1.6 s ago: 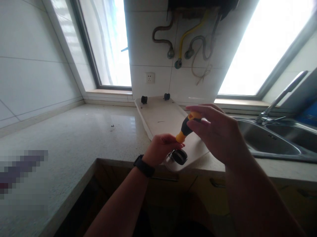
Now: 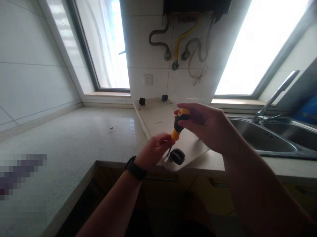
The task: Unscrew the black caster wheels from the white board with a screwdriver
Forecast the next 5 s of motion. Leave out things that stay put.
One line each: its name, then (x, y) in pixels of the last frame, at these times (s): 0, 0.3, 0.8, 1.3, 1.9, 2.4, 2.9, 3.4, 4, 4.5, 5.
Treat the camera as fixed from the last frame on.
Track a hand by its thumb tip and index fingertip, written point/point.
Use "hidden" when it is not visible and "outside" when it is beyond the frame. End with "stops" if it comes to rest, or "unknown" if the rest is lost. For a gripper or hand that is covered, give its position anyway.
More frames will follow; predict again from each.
yellow and black screwdriver: (178, 128) (181, 130) (181, 129) (183, 133) (179, 130) (175, 115) (174, 110) (171, 109) (172, 112) (161, 113) (158, 112)
left hand: (177, 141)/(179, 139) (179, 145)/(180, 144) (178, 145)/(180, 142) (180, 148)/(175, 147) (176, 148)/(178, 147) (173, 135)/(171, 135) (171, 133)/(173, 129) (169, 134)/(173, 132) (167, 135)/(171, 135) (158, 135)/(163, 138) (155, 134)/(161, 135)
right hand: (178, 122)/(177, 105) (178, 119)/(176, 111) (187, 125)/(180, 112) (176, 126)/(180, 108) (183, 126)/(175, 107) (173, 107)/(178, 94) (175, 103)/(177, 87) (166, 97)/(170, 86) (170, 101)/(171, 88) (157, 101)/(158, 90) (149, 103)/(155, 87)

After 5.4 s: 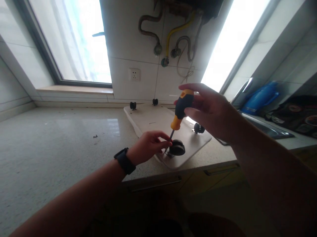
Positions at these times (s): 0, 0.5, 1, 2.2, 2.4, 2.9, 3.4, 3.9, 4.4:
left hand: (173, 145)/(171, 143) (172, 144)/(176, 139) (176, 144)/(169, 143) (175, 142)/(176, 139) (176, 142)/(171, 142) (175, 141)/(178, 136) (180, 141)/(170, 140) (172, 140)/(174, 137) (175, 140)/(172, 139)
right hand: (182, 112)/(179, 90) (175, 112)/(175, 88) (174, 110)/(176, 90) (176, 104)/(171, 91) (169, 110)/(171, 91) (179, 106)/(173, 93) (169, 110)/(172, 94) (179, 111)/(172, 90) (173, 107)/(174, 87)

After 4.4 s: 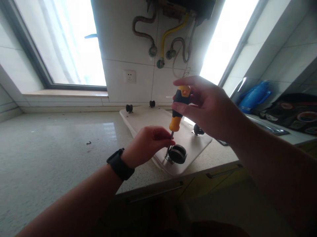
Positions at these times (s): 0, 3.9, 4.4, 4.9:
yellow and black screwdriver: (176, 118) hidden (239, 165) hidden
left hand: (176, 144)/(173, 142) (105, 124)/(105, 126) (174, 152)/(182, 146) (168, 149)/(174, 144)

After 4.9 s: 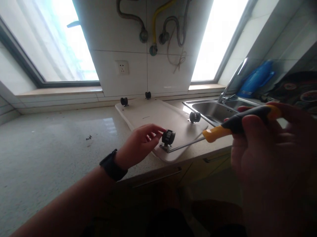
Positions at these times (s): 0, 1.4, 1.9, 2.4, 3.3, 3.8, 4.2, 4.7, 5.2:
yellow and black screwdriver: hidden (182, 119) (179, 114) (172, 114) (172, 112) (173, 113) (183, 113) (180, 112) (174, 110)
left hand: (161, 138)/(167, 133) (163, 138)/(170, 131) (179, 135)/(183, 136) (178, 135)/(179, 133) (182, 111)/(175, 96) (192, 107)/(177, 95) (199, 99)/(205, 93) (204, 103)/(204, 88) (197, 105)/(177, 91)

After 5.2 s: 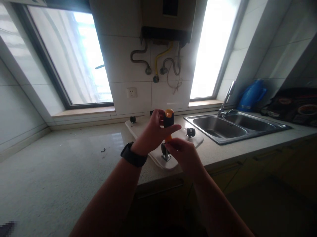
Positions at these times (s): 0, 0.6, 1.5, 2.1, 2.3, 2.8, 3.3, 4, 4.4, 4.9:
yellow and black screwdriver: (168, 128) (169, 129) (169, 128) (163, 130) (166, 130) (166, 129) (167, 130) (163, 133) (165, 131) (166, 131)
left hand: (180, 126)/(169, 117) (185, 133)/(169, 120) (167, 129)/(171, 119) (173, 137)/(164, 124) (167, 128)/(170, 119) (169, 132)/(168, 116) (172, 135)/(168, 122) (173, 139)/(164, 128) (166, 131)/(170, 122) (173, 136)/(167, 123)
right hand: (166, 146)/(166, 146) (164, 148)/(165, 146) (166, 145)/(163, 144) (163, 148)/(162, 145) (166, 146)/(161, 144) (165, 147)/(163, 145) (163, 151)/(162, 146) (162, 153)/(161, 149) (165, 150)/(162, 146) (165, 150)/(161, 148)

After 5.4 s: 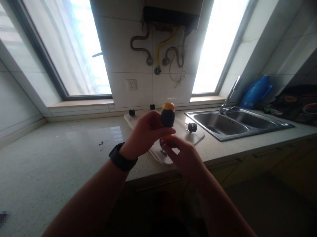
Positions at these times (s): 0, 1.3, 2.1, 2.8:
yellow and black screwdriver: (167, 125) (175, 126) (242, 163) (227, 170)
left hand: (175, 132)/(167, 123) (180, 134)/(183, 127) (176, 171)/(180, 145) (185, 176)/(180, 173)
right hand: (166, 146)/(162, 142) (186, 137)/(184, 129) (286, 164)/(271, 158) (257, 169)/(244, 163)

